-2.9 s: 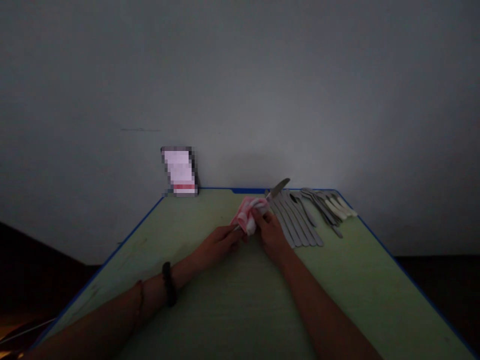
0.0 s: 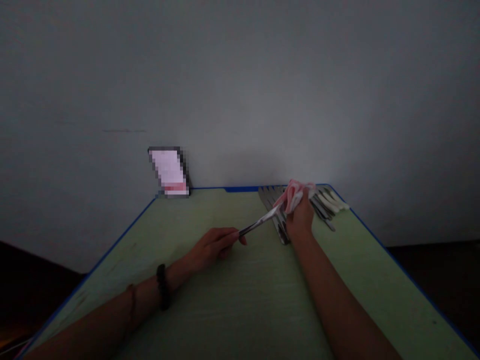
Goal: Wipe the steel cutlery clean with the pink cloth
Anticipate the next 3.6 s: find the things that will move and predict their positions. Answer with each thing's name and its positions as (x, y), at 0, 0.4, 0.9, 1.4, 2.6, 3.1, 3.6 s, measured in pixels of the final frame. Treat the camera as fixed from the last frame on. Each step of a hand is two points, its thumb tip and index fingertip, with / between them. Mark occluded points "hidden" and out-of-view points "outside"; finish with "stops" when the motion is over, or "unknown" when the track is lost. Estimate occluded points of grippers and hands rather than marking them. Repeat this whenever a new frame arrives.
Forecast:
pink and white cloth: (295, 195) (293, 192) (242, 213) (259, 204) (247, 212) (277, 199) (252, 208)
steel table knife: (262, 219) (261, 217) (250, 204) (261, 209) (253, 208) (261, 219) (255, 209)
left hand: (239, 234)/(243, 245) (238, 230)/(244, 242) (237, 223)/(235, 237) (240, 235)/(245, 245) (243, 232)/(239, 245) (244, 244)/(234, 256) (243, 236)/(234, 251)
right hand: (306, 186)/(291, 191) (309, 187)/(295, 185) (250, 204)/(245, 219) (266, 198)/(259, 209) (256, 203)/(248, 215) (284, 190)/(274, 198) (261, 200)/(254, 217)

